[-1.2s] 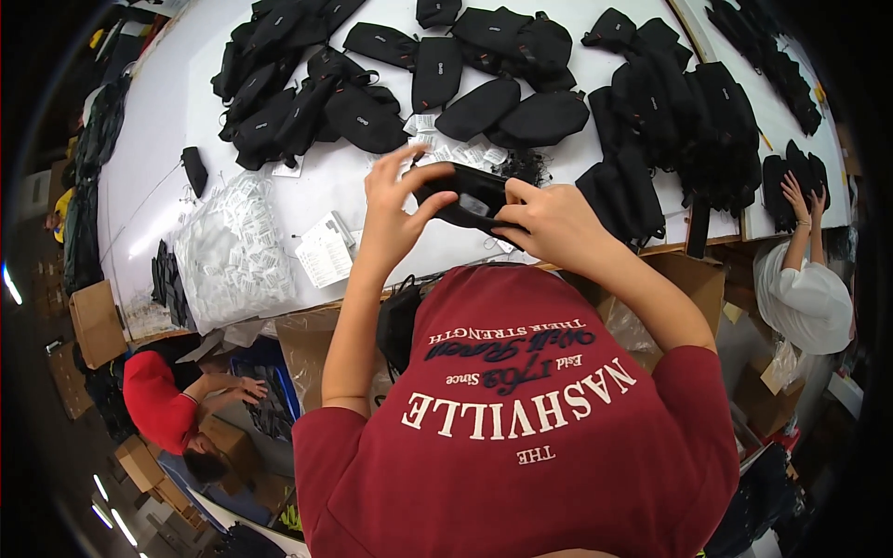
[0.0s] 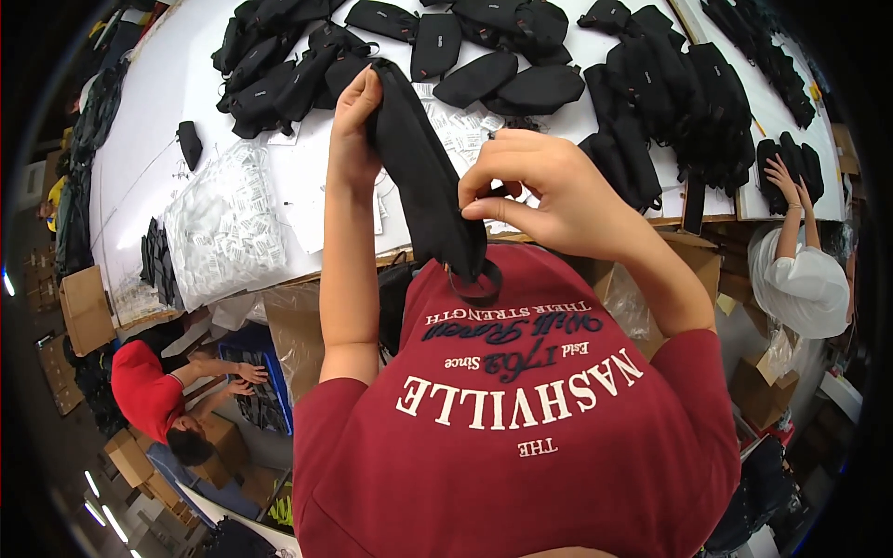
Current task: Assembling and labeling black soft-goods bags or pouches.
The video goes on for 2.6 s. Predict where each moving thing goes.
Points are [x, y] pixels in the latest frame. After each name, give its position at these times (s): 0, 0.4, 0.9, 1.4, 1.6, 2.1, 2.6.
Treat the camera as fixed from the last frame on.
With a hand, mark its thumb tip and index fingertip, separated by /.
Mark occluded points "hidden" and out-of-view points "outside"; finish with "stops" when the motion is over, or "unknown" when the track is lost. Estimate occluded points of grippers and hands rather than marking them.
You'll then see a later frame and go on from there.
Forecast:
black zippered pouch with loop: [423, 170] [412, 168] [415, 165] [407, 166] [413, 170] [404, 166] [396, 154]
left hand: [367, 68]/[396, 88] [356, 65]/[388, 83] [363, 60]/[391, 84] [353, 67]/[378, 80] [355, 65]/[377, 99] [341, 67]/[375, 95] [280, 79]/[337, 60]
right hand: [478, 205]/[482, 195] [474, 244]/[477, 232] [471, 238]/[476, 232] [463, 235]/[468, 228] [461, 203]/[464, 196] [459, 241]/[464, 236] [469, 215]/[473, 191]

